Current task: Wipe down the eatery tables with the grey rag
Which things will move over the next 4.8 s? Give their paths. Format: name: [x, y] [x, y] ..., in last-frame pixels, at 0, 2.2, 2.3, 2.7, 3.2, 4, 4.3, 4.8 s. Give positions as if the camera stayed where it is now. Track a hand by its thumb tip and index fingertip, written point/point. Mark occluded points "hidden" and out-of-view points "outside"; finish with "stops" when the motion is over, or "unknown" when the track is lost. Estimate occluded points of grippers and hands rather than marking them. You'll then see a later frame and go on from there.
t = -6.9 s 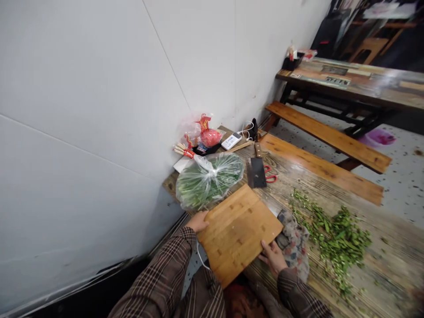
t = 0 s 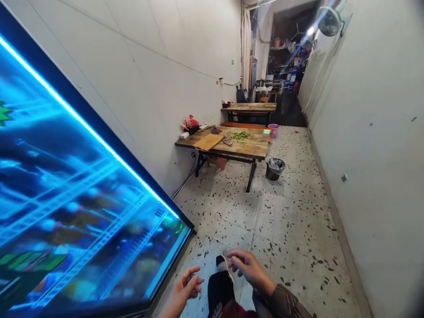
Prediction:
grey patterned rag: [228, 140] hidden hidden [185, 130] [200, 127] [198, 130] stops
bundle of bamboo skewers: hidden [204, 129] [204, 129] [204, 129] [204, 129] [199, 128] [189, 127] [191, 126]
left hand: [199, 272]/[201, 269] [184, 136]/[182, 133] [185, 136]/[182, 133] [183, 138]/[181, 135] [191, 131]/[192, 129] [194, 131]/[195, 132] [186, 125]/[187, 125] [178, 124]/[178, 126]

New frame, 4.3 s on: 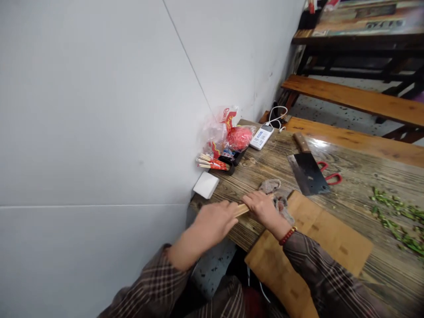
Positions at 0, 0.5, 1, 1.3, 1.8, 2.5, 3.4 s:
bamboo cutting board: [310, 254] [310, 254] [310, 254] [310, 254] [310, 254] [299, 254] [303, 254]
grey patterned rag: [276, 200] [276, 200] [276, 200] [276, 200] [252, 188] [337, 207] [297, 248]
bundle of bamboo skewers: [241, 209] [245, 184] [212, 154] [206, 153] stops
left hand: [233, 218]/[234, 209] [193, 205]/[194, 199] [193, 211]/[195, 207] [195, 211]/[197, 207] [222, 213]/[222, 210] [261, 257]/[250, 249] [267, 269]/[264, 252]
right hand: [246, 201]/[242, 200] [230, 182]/[233, 188] [212, 165]/[216, 159] [235, 177]/[236, 163] [243, 189]/[238, 179] [345, 197]/[345, 189] [285, 255]/[280, 236]

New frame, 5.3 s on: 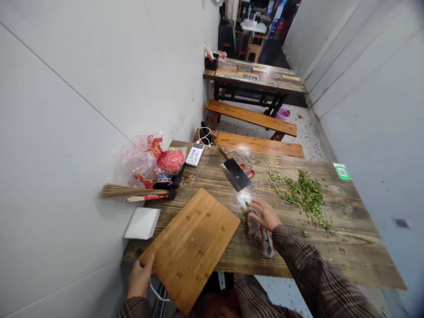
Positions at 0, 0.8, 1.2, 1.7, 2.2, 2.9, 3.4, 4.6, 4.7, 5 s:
bamboo cutting board: [191, 247] [203, 233] stops
grey patterned rag: [260, 231] [260, 231] [260, 231] [276, 230] [286, 228] [284, 222] [298, 211] [267, 223] stops
cleaver with wooden handle: [235, 172] [241, 179] [253, 200] [247, 200] [283, 214] [283, 246] [267, 247] [196, 220] stops
red-handled scissors: [246, 170] [246, 170] [246, 170] [246, 170] [246, 170] [246, 170] [246, 170] [245, 198] [245, 201] [239, 201]
left hand: [156, 252]/[152, 251] [207, 202]/[202, 187] [245, 216]/[238, 218] [247, 226]/[237, 220] [273, 246]/[273, 229] [267, 249]/[279, 243] [224, 274]/[240, 259] [209, 229]/[203, 221] [231, 216]/[227, 210] [246, 204]/[243, 204]
right hand: [250, 214]/[248, 207] [229, 176]/[226, 174] [284, 204]/[279, 196] [277, 218]/[274, 211] [306, 217]/[303, 210] [289, 222]/[283, 211] [297, 195]/[290, 198] unknown

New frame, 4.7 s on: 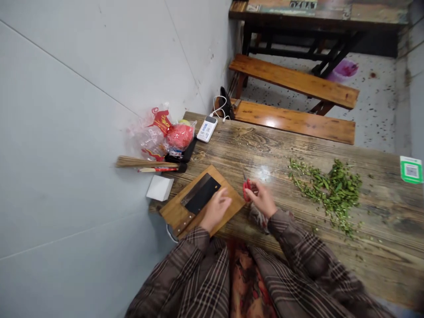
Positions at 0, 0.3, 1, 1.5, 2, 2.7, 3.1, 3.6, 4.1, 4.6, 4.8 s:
grey patterned rag: [262, 218] [268, 216] [284, 226] [325, 234] [340, 231] [297, 227] [294, 226] [339, 230] [284, 226] [242, 171] [204, 151]
red-handled scissors: [246, 187] [238, 188] [274, 226] [289, 246] [281, 219] [282, 232] [281, 239] [273, 229] [259, 256] [197, 206] [190, 203]
left hand: [228, 200]/[227, 192] [244, 194]/[243, 191] [281, 235]/[270, 226] [297, 257]/[281, 245] [273, 230]/[276, 232] [280, 229]/[274, 220] [286, 237]/[274, 232] [274, 228]/[259, 231] [260, 241]/[252, 247] [192, 206]/[193, 210] [186, 204]/[184, 199]
right hand: [247, 188]/[246, 183] [259, 208]/[257, 196] [283, 224]/[285, 206] [322, 230]/[321, 218] [343, 223]/[335, 214] [298, 224]/[293, 211] [289, 224]/[287, 210] [338, 226]/[334, 212] [282, 211]/[288, 203] [237, 166]/[242, 156] [200, 155]/[201, 146]

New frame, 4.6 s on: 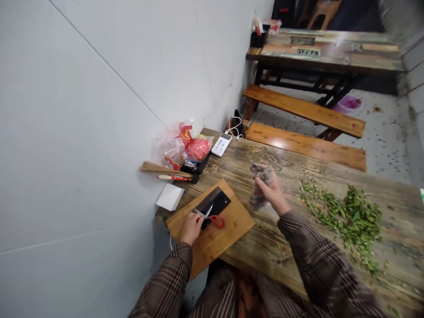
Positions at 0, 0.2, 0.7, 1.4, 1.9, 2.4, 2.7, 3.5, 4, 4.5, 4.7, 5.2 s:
grey patterned rag: [260, 185] [221, 164] [265, 186] [269, 171] [232, 146] [240, 150] [279, 172] [295, 187] [277, 195] [284, 244] [279, 251] [340, 294]
red-handled scissors: [209, 217] [201, 214] [206, 211] stops
white power bank with cable: [221, 145] [221, 145] [221, 145] [224, 141] [215, 128] [220, 138] [226, 145] [218, 151] [221, 153] stops
left hand: [204, 217]/[204, 222] [196, 215]/[195, 210] [207, 186]/[205, 175] [227, 147]/[217, 133] [222, 132]/[204, 117] [227, 145]/[211, 127] [230, 152]/[218, 136] [226, 156]/[212, 146] [227, 181]/[220, 162] [234, 234]/[226, 212] [238, 265]/[228, 234] [274, 299]/[258, 263]
right hand: [255, 180]/[259, 171] [217, 167]/[218, 158] [264, 178]/[268, 174] [266, 168]/[269, 164] [224, 140]/[226, 134] [239, 143]/[242, 136] [278, 170]/[281, 162] [293, 190]/[297, 179] [272, 201]/[266, 191] [281, 261]/[274, 240] [277, 270]/[270, 253] [345, 314]/[331, 298]

